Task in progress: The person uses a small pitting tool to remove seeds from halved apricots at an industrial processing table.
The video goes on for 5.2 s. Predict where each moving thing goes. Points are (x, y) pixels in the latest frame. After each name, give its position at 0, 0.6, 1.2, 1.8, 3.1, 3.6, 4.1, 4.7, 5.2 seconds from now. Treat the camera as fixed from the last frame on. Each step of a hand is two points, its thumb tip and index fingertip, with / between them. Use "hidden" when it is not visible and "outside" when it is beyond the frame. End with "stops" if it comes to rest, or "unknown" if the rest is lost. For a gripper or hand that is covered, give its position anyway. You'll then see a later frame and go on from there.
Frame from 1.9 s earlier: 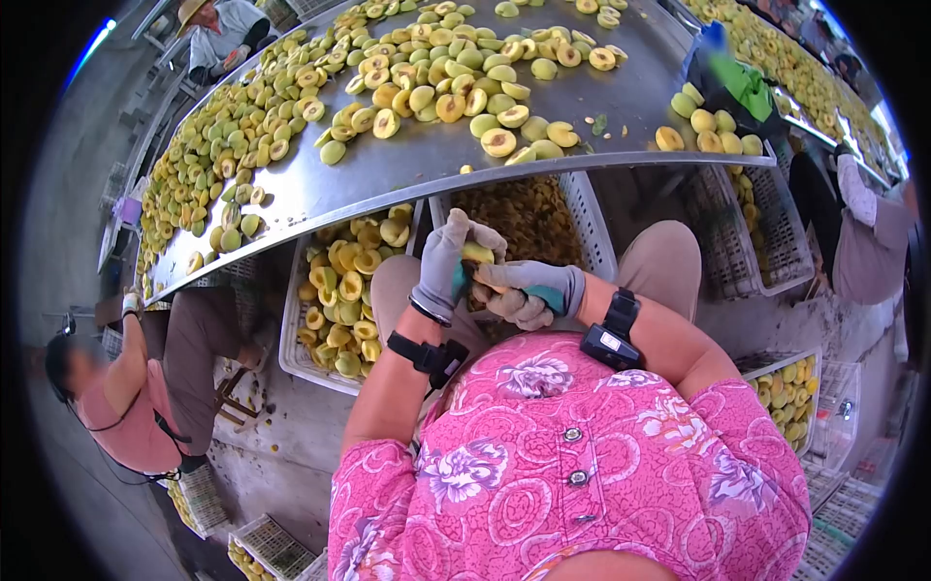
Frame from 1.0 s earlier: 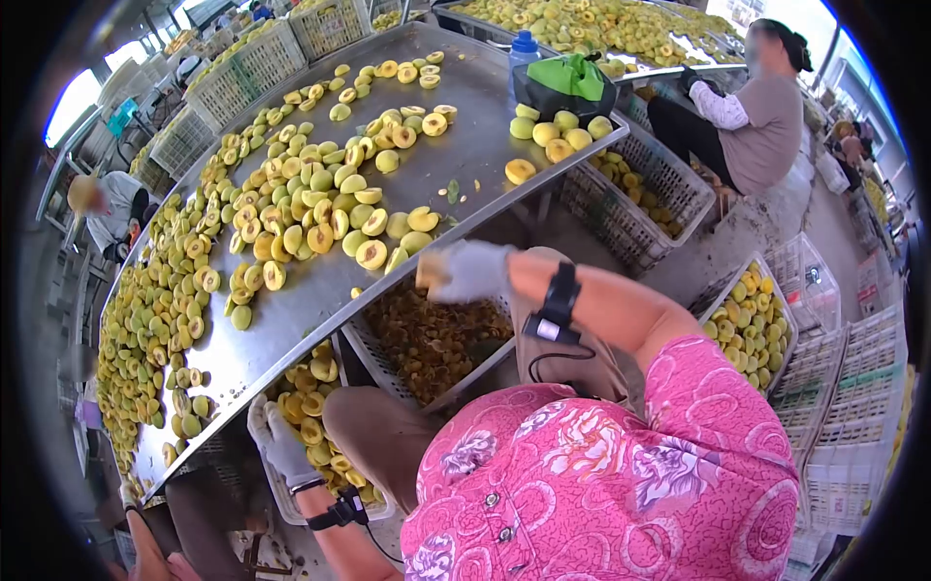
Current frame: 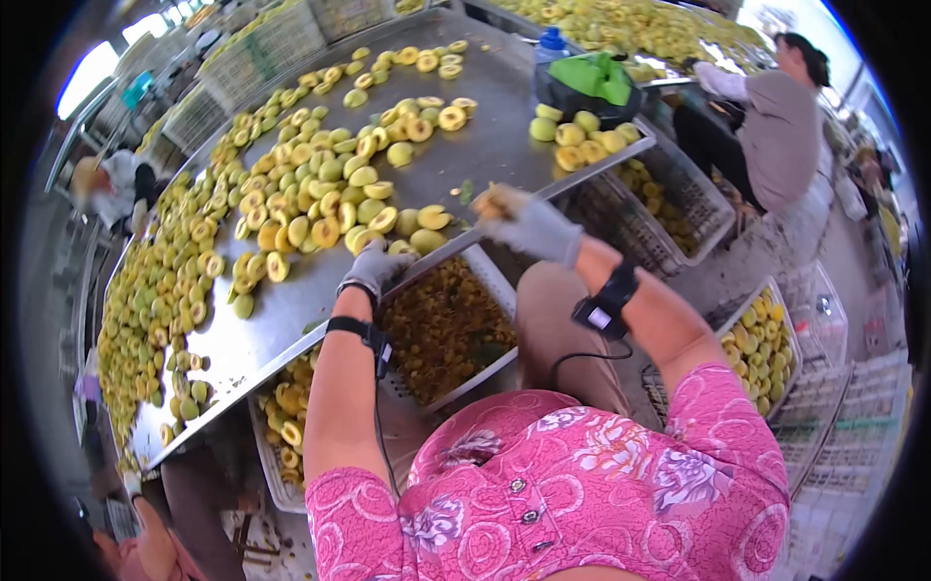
small pitting tool: (489, 205) (378, 315) (364, 334) (379, 359) (423, 330) (392, 305) (389, 319) (387, 352) (382, 387)
pale green apricot half: (400, 250) (335, 324) (337, 347) (354, 360) hidden hidden hidden hidden hidden
yellow apricot half: (370, 241) (370, 241) (370, 241) (370, 241) (378, 248) (356, 296) (371, 316) (374, 343) (358, 371)
left hand: (419, 250)/(400, 240) (314, 301)/(326, 292) (307, 327)/(334, 311) (312, 320)/(358, 326) (381, 243)/(367, 227) (325, 275)/(351, 269) (348, 303)/(362, 287) (327, 307)/(370, 316) (316, 342)/(354, 349)
right hand: (500, 209)/(503, 192) (380, 329)/(384, 324) (360, 347)/(364, 336) (375, 362)/(389, 372) (416, 329)/(424, 351) (390, 308)/(397, 324) (385, 331)/(385, 319) (386, 351)/(394, 368) (380, 367)/(390, 394)

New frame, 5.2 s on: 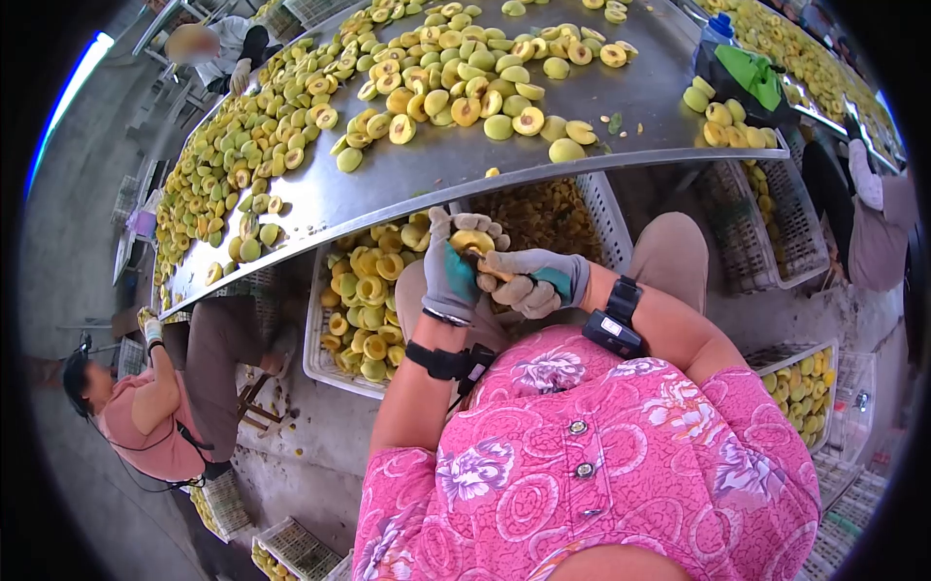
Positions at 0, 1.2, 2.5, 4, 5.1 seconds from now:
small pitting tool: (490, 267) (563, 208) (526, 234) (545, 224) (513, 224)
yellow apricot half: (528, 121) (534, 130) (520, 217) hidden hidden
yellow-green apricot half: hidden hidden hidden (492, 121) (497, 209)
left hand: (430, 205)/(469, 223) (535, 140)/(523, 121) (484, 169)/(521, 194) (514, 131)/(491, 116) (469, 181)/(492, 182)
right hand: (495, 245)/(496, 276) (556, 211)/(550, 228) (524, 234)/(522, 251) (543, 220)/(540, 244) (507, 226)/(502, 236)

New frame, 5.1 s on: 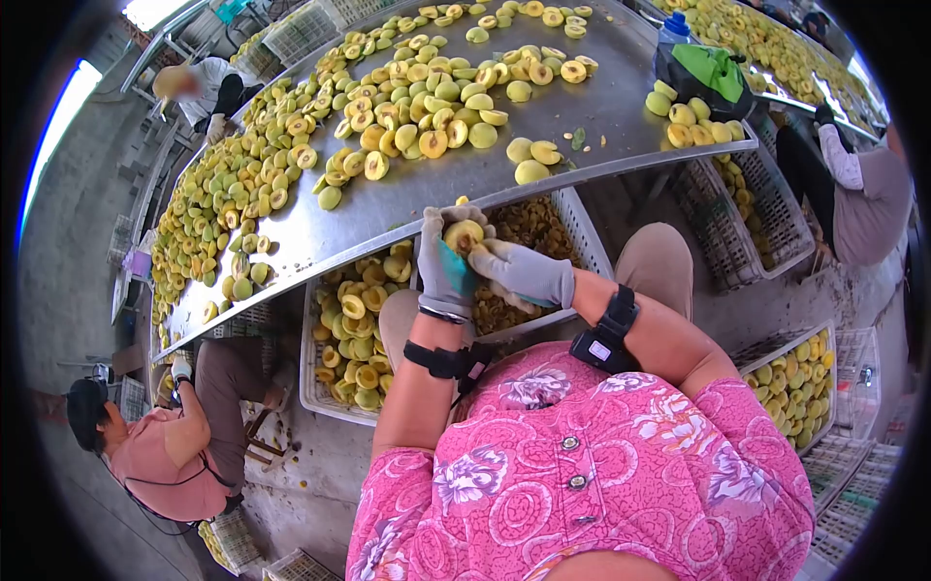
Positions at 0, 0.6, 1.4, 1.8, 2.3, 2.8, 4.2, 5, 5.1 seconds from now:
small pitting tool: (479, 248) (474, 295) (495, 281) (491, 244) (468, 225) (468, 253) (485, 283) (447, 226) (443, 226)
yellow-green apricot half: (463, 235) (460, 273) hidden hidden hidden hidden hidden hidden hidden
orange-yellow apricot half: (432, 142) (432, 142) (436, 143) (436, 173) (451, 216) (459, 236) hidden hidden hidden
pale yellow apricot half: (377, 166) (377, 166) (377, 166) (377, 166) (377, 166) (377, 166) (386, 161) (410, 213) (419, 221)
left hand: (434, 211)/(456, 210) (424, 231)/(458, 257) (441, 136)/(432, 118) (437, 170)/(429, 161) (421, 206)/(440, 196) (419, 202)/(459, 213) (389, 164)/(366, 166) (373, 209)/(398, 191) (388, 212)/(407, 198)
right hand: (472, 251)/(470, 260) (472, 277)/(475, 307) (493, 290)/(498, 286) (486, 251)/(489, 260) (462, 227)/(457, 234) (465, 255)/(469, 273) (483, 286)/(490, 295) (452, 241)/(457, 248) (446, 238)/(452, 239)

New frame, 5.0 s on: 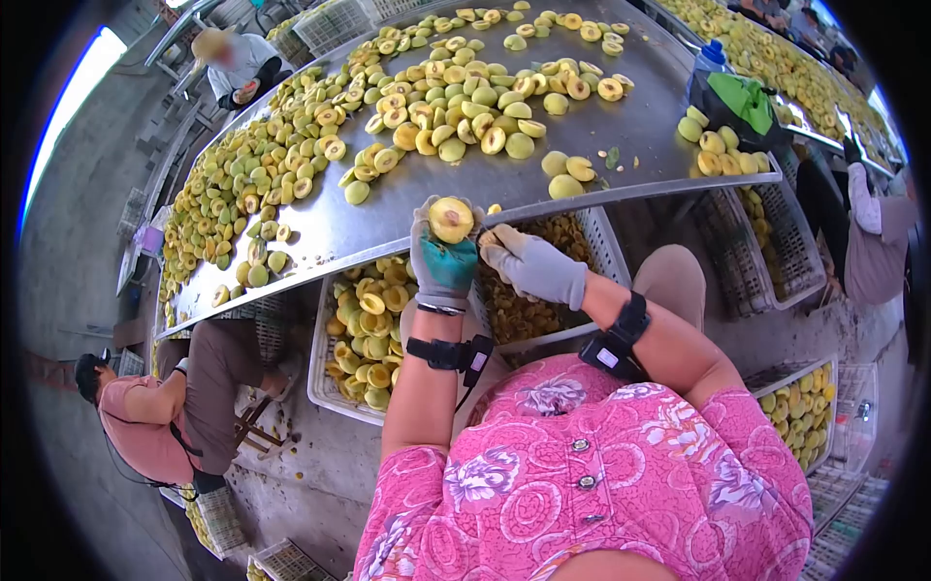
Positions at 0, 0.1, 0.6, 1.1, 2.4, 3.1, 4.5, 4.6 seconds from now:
small pitting tool: (487, 237) (484, 236) (484, 253) (491, 262) (493, 308) (503, 284) (535, 229) (525, 230)
pale yellow apricot half: (449, 219) (459, 228) (470, 243) (479, 245) (467, 278) (488, 278) hidden hidden
left hand: (410, 210)/(437, 195) (425, 215)/(446, 204) (426, 232)/(458, 222) (431, 216)/(478, 221) (424, 252)/(451, 258) (485, 278)/(483, 262) (458, 177)/(446, 169) (447, 177)/(449, 180)
right hand: (492, 253)/(495, 260) (487, 249)/(490, 250) (484, 263)/(489, 253) (488, 264)/(483, 245) (487, 294)/(485, 326) (502, 294)/(509, 280) (538, 227)/(534, 233) (527, 235)/(524, 242)

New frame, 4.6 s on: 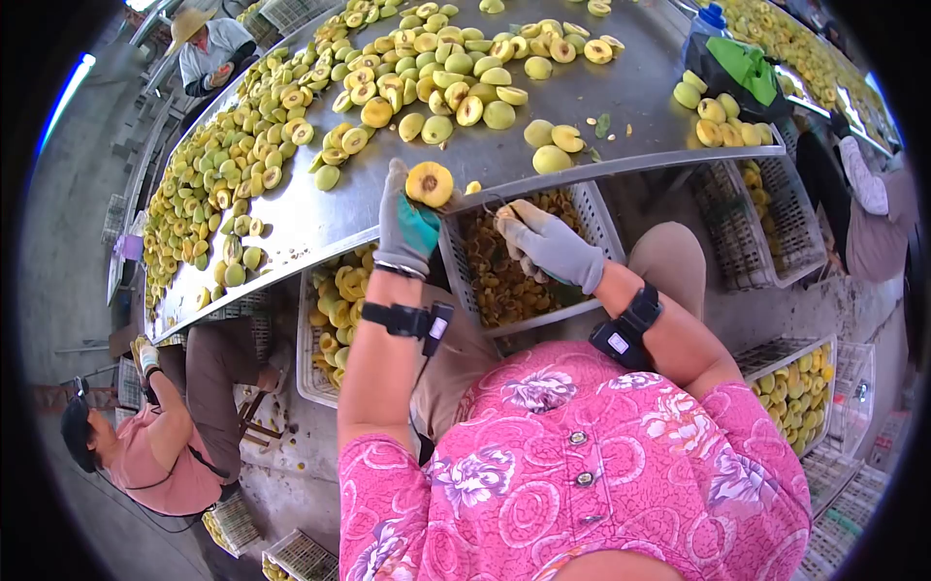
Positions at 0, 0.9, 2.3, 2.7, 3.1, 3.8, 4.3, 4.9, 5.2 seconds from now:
small pitting tool: (505, 212) (488, 242) (498, 259) (505, 274) (484, 272) (472, 301) (490, 249) (480, 240) (473, 234)
orange-yellow apricot half: (429, 184) (468, 231) (481, 250) (492, 264) (475, 254) (425, 267) hidden hidden hidden
yellow apricot half: (410, 126) (410, 126) (410, 126) (410, 126) (410, 126) (410, 126) (410, 126) (399, 155) (422, 208)
left hand: (414, 157)/(418, 158) (441, 215)/(457, 202) (438, 221)/(477, 214) (487, 221)/(509, 243) (424, 217)/(469, 225) (381, 236)/(417, 243) (402, 146)/(387, 110) (381, 140)/(393, 128) (388, 189)/(406, 177)
right hand: (507, 218)/(504, 225) (485, 251)/(485, 243) (494, 270)/(508, 255) (505, 289)/(508, 269) (477, 274)/(478, 287) (479, 279)/(484, 314) (491, 254)/(493, 275) (548, 313)/(553, 311) (477, 248)/(480, 260)

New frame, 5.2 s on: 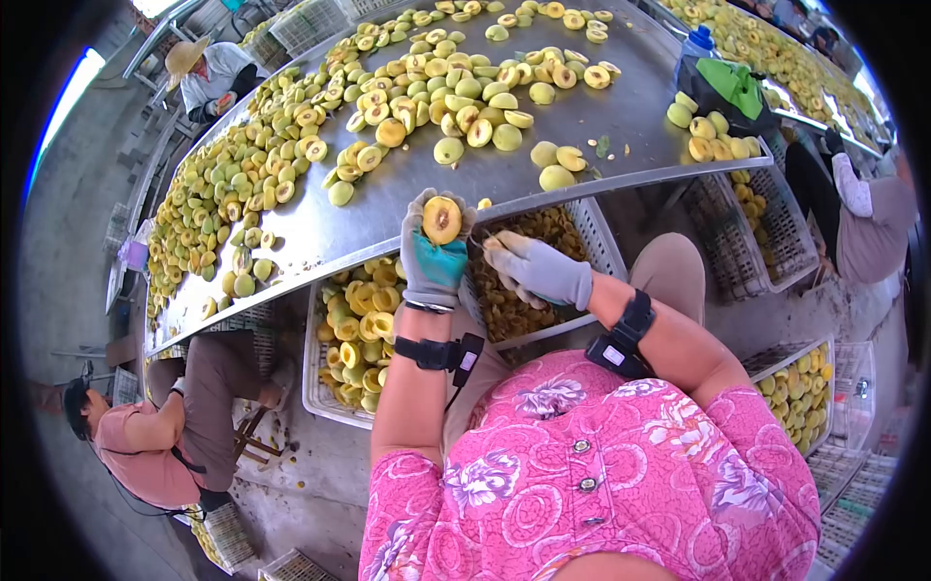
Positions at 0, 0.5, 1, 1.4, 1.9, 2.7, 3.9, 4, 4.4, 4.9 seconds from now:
small pitting tool: (490, 243) (487, 250) (493, 270) (494, 288) (492, 306) (517, 273) (508, 228) (508, 229) (508, 248) (513, 272)
yellow apricot half: (441, 219) (470, 237) (483, 250) (491, 269) (471, 281) hidden hidden hidden hidden hidden
green-skinned apricot half: (448, 150) (448, 150) (448, 150) (448, 150) (448, 150) (448, 150) (470, 218) (480, 226) (489, 238) (499, 251)
left hand: (409, 201)/(427, 190) (445, 224)/(461, 210) (441, 209)/(483, 229) (452, 225)/(490, 248) (427, 245)/(462, 261) (347, 274)/(352, 269) (443, 207)/(460, 189) (455, 212)/(471, 193) (459, 215)/(483, 207) (460, 214)/(498, 229)
right hand: (495, 255)/(495, 268) (485, 256)/(481, 242) (492, 273)/(493, 292) (494, 287)/(499, 313) (493, 286)/(496, 320) (521, 252)/(512, 275) (511, 240)/(505, 244) (510, 239)/(503, 239) (506, 254)/(503, 237) (509, 276)/(507, 292)

